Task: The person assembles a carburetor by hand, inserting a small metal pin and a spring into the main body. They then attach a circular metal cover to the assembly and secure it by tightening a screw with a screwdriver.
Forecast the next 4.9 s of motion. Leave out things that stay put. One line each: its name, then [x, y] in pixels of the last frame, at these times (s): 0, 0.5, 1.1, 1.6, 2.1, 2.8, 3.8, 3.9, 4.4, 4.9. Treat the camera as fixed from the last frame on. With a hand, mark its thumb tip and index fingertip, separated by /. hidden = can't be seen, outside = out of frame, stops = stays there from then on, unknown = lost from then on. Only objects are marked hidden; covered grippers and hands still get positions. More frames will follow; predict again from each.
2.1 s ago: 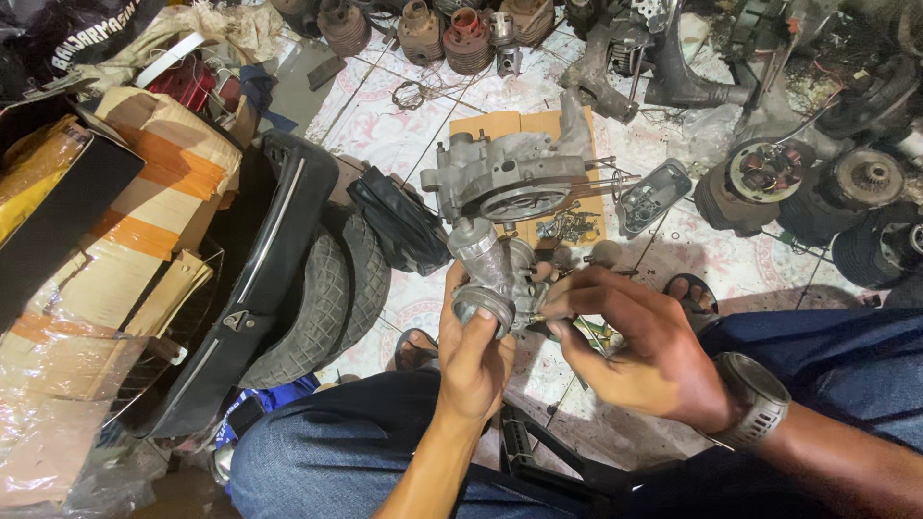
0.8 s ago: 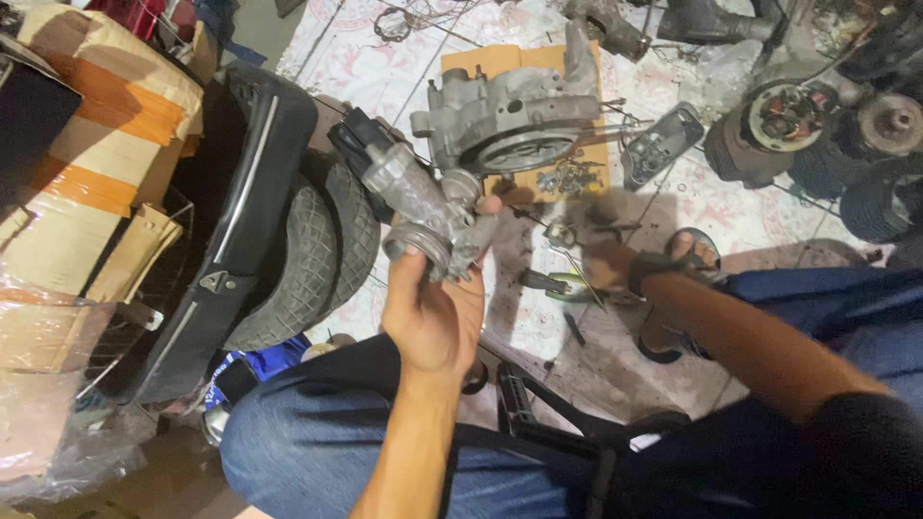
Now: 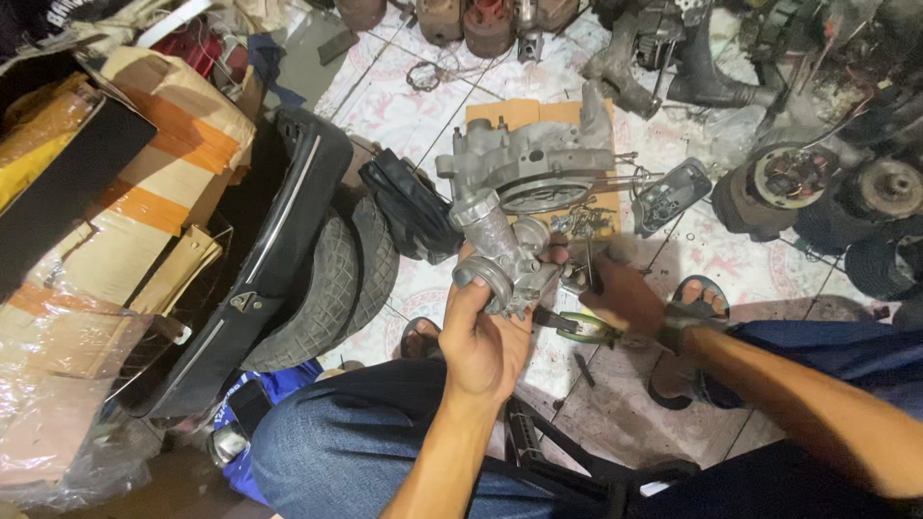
silver carburetor body: [499, 257] [514, 267] [529, 274] stops
long metal screwdriver: [591, 268] [707, 248] [711, 284] [707, 290] [706, 298] [707, 301] [704, 289] stops
left hand: [489, 288]/[506, 229] [502, 292]/[521, 249] [522, 297]/[537, 262] [524, 291]/[540, 255] [524, 286]/[542, 266] [532, 289]/[549, 261] [531, 289]/[548, 266] stops
right hand: [580, 298]/[597, 288] [650, 297]/[645, 266] [650, 321]/[645, 300] [644, 321]/[644, 302] [637, 319]/[637, 302] [628, 308]/[639, 312] [626, 308]/[628, 305] [624, 303]/[623, 306] [611, 289]/[617, 302] [617, 303]/[620, 302]

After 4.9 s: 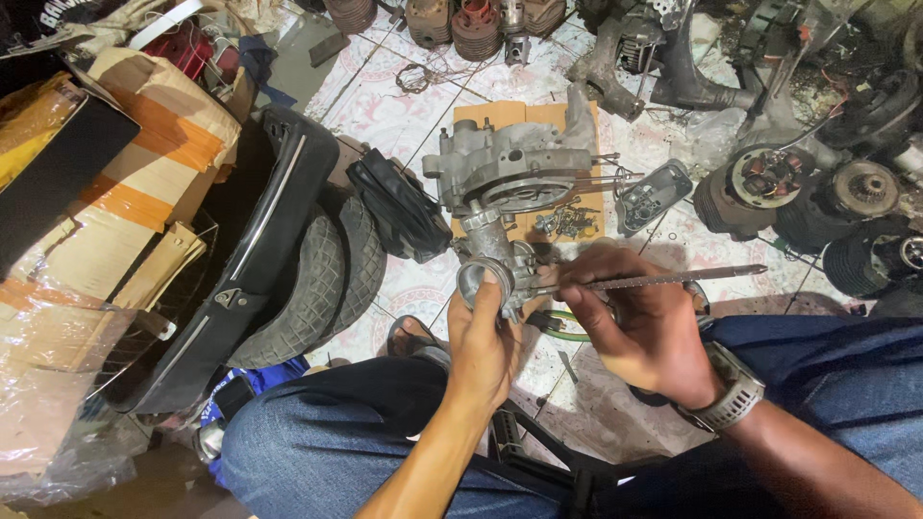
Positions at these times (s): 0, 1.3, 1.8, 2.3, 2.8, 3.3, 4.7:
silver carburetor body: [493, 265] [493, 265] [493, 266] [498, 267] [497, 267] [495, 267] [438, 245]
long metal screwdriver: [648, 280] [647, 282] [648, 287] [656, 291] [656, 286] [650, 286] [585, 291]
left hand: [494, 278]/[510, 260] [492, 275]/[508, 256] [495, 277]/[508, 254] [500, 284]/[512, 258] [499, 283]/[508, 251] [492, 285]/[502, 251] [396, 250]/[446, 225]
right hand: [572, 291]/[576, 291] [575, 300]/[576, 291] [570, 298]/[567, 291] [571, 288]/[576, 309] [573, 281]/[568, 303] [571, 294]/[577, 299] [589, 321]/[598, 317]

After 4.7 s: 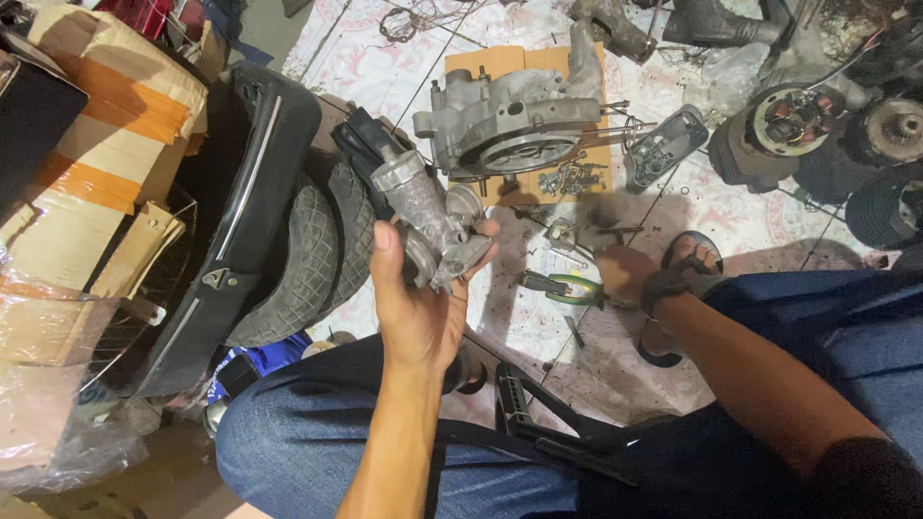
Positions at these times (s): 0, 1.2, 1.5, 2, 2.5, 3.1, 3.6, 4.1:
silver carburetor body: [430, 223] [492, 243] [493, 248] [491, 255] [522, 257] [552, 257] [542, 271] [476, 245]
left hand: [382, 232]/[438, 200] [443, 242]/[495, 215] [437, 244]/[502, 217] [419, 258]/[498, 225] [503, 268]/[495, 250] [546, 288]/[531, 252] [543, 276]/[524, 268] [419, 235]/[448, 249]
right hand: [596, 286]/[605, 281] [587, 269]/[598, 278] [590, 295]/[600, 296] [560, 201]/[570, 235] [559, 266]/[532, 200] [614, 225]/[560, 217] [594, 258]/[559, 226] [663, 138]/[632, 152]

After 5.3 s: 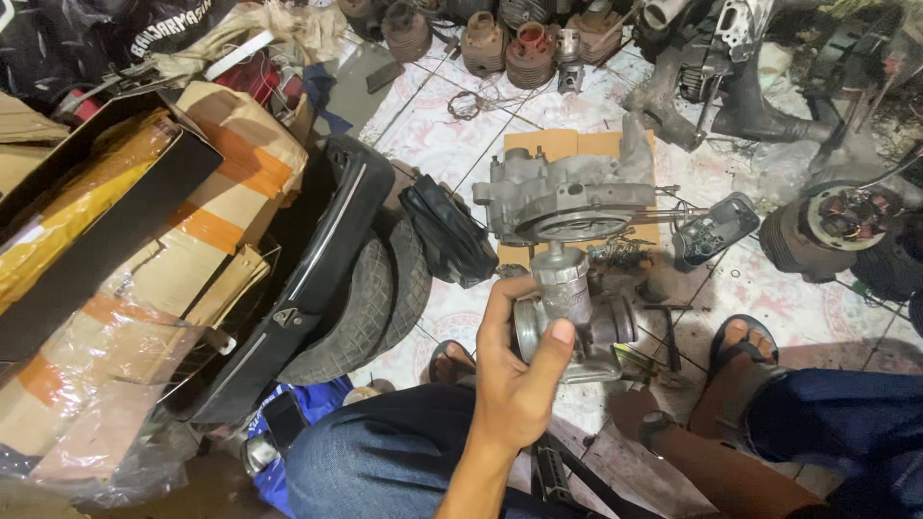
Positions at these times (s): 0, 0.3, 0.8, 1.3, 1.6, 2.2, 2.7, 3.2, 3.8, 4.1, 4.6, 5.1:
silver carburetor body: [571, 314] [571, 320] [564, 332] [576, 340] [578, 342] [576, 339] [580, 339] [580, 337] [586, 335] [583, 337] [579, 334] [587, 340]
short dark metal blade tool: hidden hidden [659, 302] [629, 346] [635, 352] [629, 350] [641, 351] [646, 351] [651, 352] [651, 352] [662, 336] [658, 310]
left hand: [563, 330]/[548, 300] [571, 342]/[545, 305] [586, 356]/[542, 319] [609, 361]/[560, 325] [610, 363]/[560, 326] [604, 358]/[557, 326] [614, 359]/[562, 327] [609, 357]/[563, 325] [617, 355]/[568, 320] [612, 358]/[566, 322] [602, 355]/[564, 319] [571, 340]/[563, 325]
right hand: [618, 418]/[614, 418] [600, 396]/[595, 393] [684, 344]/[683, 316] [623, 375]/[645, 349] [628, 371]/[651, 359] [619, 367]/[633, 351] [622, 360]/[626, 359] [631, 365]/[627, 350] [630, 353]/[633, 347] [631, 360]/[635, 356] [644, 351]/[652, 329] [656, 325]/[663, 303]

